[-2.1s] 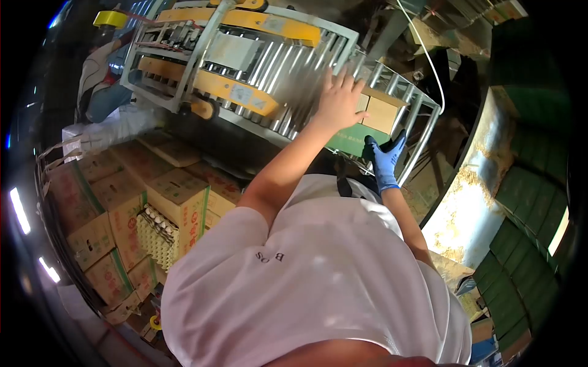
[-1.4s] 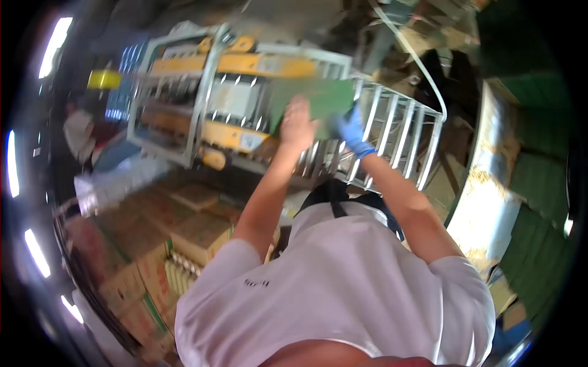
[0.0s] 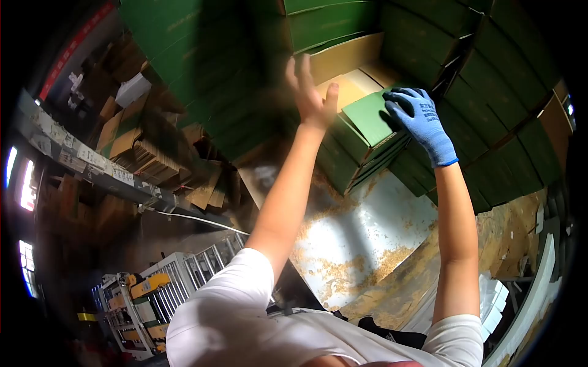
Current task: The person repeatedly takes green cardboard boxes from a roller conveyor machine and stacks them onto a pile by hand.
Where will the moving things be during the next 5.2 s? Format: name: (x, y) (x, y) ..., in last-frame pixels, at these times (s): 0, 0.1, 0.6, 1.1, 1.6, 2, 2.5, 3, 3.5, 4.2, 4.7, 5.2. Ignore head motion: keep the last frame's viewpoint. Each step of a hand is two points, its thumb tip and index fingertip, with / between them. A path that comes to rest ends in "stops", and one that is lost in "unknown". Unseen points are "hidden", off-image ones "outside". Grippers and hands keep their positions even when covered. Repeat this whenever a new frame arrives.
green cardboard box: (358, 101) (357, 102) (344, 108) (274, 157) (155, 303) (137, 308) (132, 306) hidden hidden hidden hidden hidden
green cardboard box: hidden hidden hidden hidden (375, 131) (375, 131) (375, 131) (364, 127) (354, 130) (195, 293) (139, 306) (136, 299)
left hand: (338, 83)/(306, 57) (339, 97)/(315, 69) (346, 94)/(310, 90) (276, 147)/(258, 139) (175, 295)/(163, 286) (174, 313)/(163, 307) (199, 246)/(193, 233) (344, 119)/(340, 119) (326, 124)/(305, 128) (188, 295)/(185, 289) (166, 306)/(161, 302) (264, 189)/(250, 166)
right hand: (389, 108)/(391, 95) (392, 105)/(394, 90) (375, 82)/(393, 65) (332, 80)/(340, 56) (196, 277)/(200, 268) (170, 298)/(172, 288) (293, 241)/(306, 228) (366, 124)/(377, 109) (366, 99)/(387, 83) (216, 269)/(222, 267) (184, 304)/(186, 300) (372, 189)/(395, 180)

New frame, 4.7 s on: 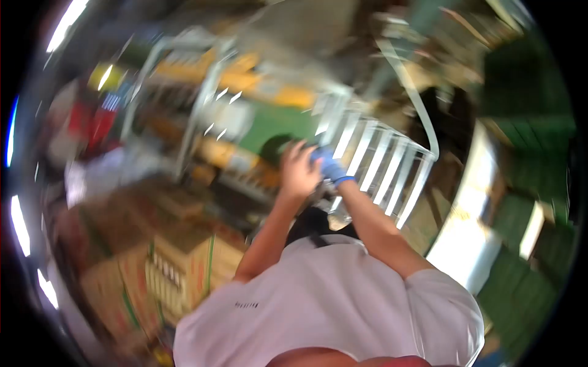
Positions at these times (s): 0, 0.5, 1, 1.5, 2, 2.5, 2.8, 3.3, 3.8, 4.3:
green cardboard box: (278, 131) (427, 203) hidden hidden hidden hidden hidden hidden hidden hidden
green cardboard box: (522, 225) (522, 225) (528, 223) (524, 222) (508, 221) (317, 147) (285, 133) (371, 179) hidden hidden
left hand: (319, 160)/(313, 147) (525, 219)/(535, 199) (545, 234)/(550, 220) (537, 230)/(539, 213) (501, 216)/(497, 192) (312, 150)/(303, 132) (320, 171)/(320, 163) (512, 216)/(519, 194) (522, 232)/(520, 226) (509, 227)/(499, 206)
right hand: (306, 154)/(308, 149) (520, 274)/(522, 281) (536, 239)/(538, 243) (538, 230)/(540, 236) (521, 237)/(524, 230) (340, 145)/(350, 136) (314, 164)/(313, 153) (512, 266)/(515, 270) (528, 245)/(533, 246) (522, 228)/(525, 232)

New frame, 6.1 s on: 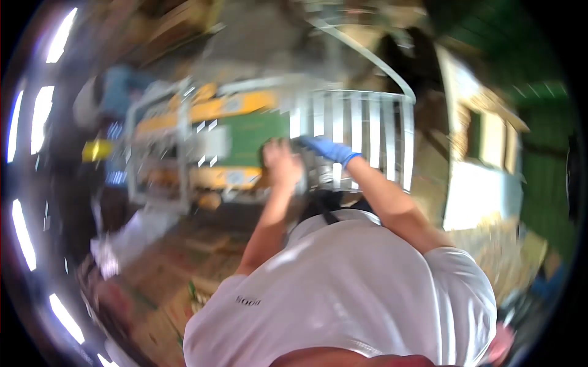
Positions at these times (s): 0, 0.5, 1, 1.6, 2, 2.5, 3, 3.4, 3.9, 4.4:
green cardboard box: (257, 139) (339, 131) hidden hidden hidden hidden hidden hidden hidden hidden
green cardboard box: (492, 138) (492, 138) (486, 140) (450, 118) (286, 132) (244, 143) hidden hidden hidden hidden
left hand: (298, 154)/(285, 138) (501, 138)/(512, 106) (492, 150)/(497, 135) (430, 119)/(412, 99) (255, 146)/(244, 134) (274, 147)/(266, 139) (530, 61)/(528, 42) unknown
right hand: (307, 151)/(300, 139) (512, 173)/(525, 169) (516, 147)/(521, 146) (482, 115)/(485, 112) (297, 132)/(314, 121) (288, 150)/(288, 146) unknown

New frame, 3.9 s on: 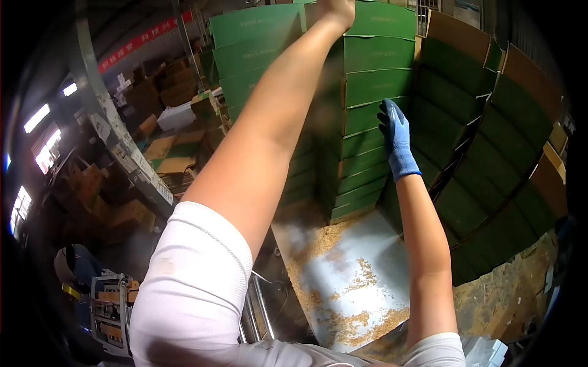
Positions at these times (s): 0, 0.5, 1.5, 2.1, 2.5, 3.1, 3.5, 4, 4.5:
green cardboard box: (363, 32) (299, 44) (222, 294) (188, 322) (187, 327) (176, 337) (174, 335) (174, 333) (169, 340)
left hand: outside/(329, 2) outside/(227, 2) (184, 300)/(196, 296) (179, 329)/(188, 328) (190, 326)/(180, 316) (179, 323)/(174, 320) (183, 326)/(184, 318) (204, 337)/(205, 324) (204, 335)/(195, 324)
right hand: (388, 104)/(384, 100) (406, 95)/(371, 94) (250, 292)/(240, 287) (239, 313)/(234, 309) (221, 313)/(226, 302) (205, 327)/(208, 302) (208, 319)/(198, 309) (211, 340)/(208, 325) (201, 315)/(203, 308)

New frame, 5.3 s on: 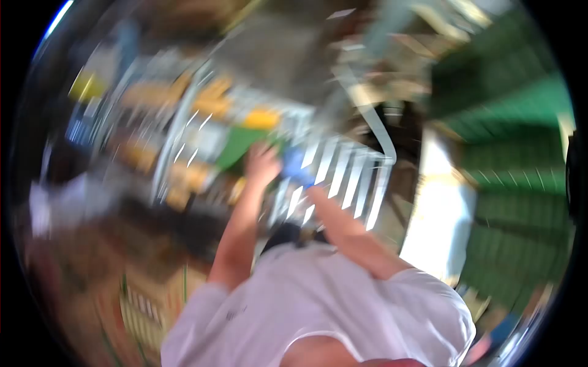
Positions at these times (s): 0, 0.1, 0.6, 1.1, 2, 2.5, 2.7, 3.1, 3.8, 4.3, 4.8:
green cardboard box: (248, 150) (269, 149) (283, 163) hidden hidden hidden hidden hidden hidden hidden hidden
green cardboard box: hidden hidden hidden hidden (553, 160) (555, 193) (556, 211) (563, 215) (567, 200) (321, 200) (327, 196)
green cardboard box: hidden hidden hidden hidden (529, 169) (531, 205) (545, 227) stops
green cardboard box: hidden hidden hidden hidden (506, 172) (506, 207) (526, 225) stops
stack of green cardboard boxes: (492, 163) (492, 163) (492, 163) (485, 168) (477, 184) (473, 215) (484, 218) stops
left hand: (276, 158)/(275, 144) (286, 158)/(280, 143) (423, 182)/(423, 170) (477, 158)/(466, 158) (479, 180)/(470, 181) (467, 199)/(461, 201) (520, 196)/(513, 200) unknown
right hand: (274, 164)/(282, 151) (290, 169)/(294, 153) (439, 264)/(436, 261) (484, 194)/(483, 191) (477, 207)/(476, 201) (466, 231)/(467, 229) (504, 256)/(505, 251) unknown

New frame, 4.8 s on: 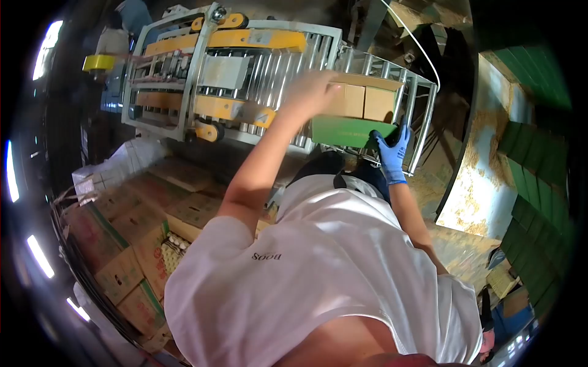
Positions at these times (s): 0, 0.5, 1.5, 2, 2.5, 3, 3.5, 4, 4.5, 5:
green cardboard box: (356, 112) (332, 102) (502, 188) hidden hidden hidden hidden hidden hidden hidden
green cardboard box: hidden hidden hidden hidden hidden hidden (341, 80) (295, 60) (546, 168) hidden
left hand: (344, 92)/(340, 73) (340, 122)/(326, 94) unknown
right hand: (375, 135)/(400, 119) (361, 119)/(372, 112) unknown

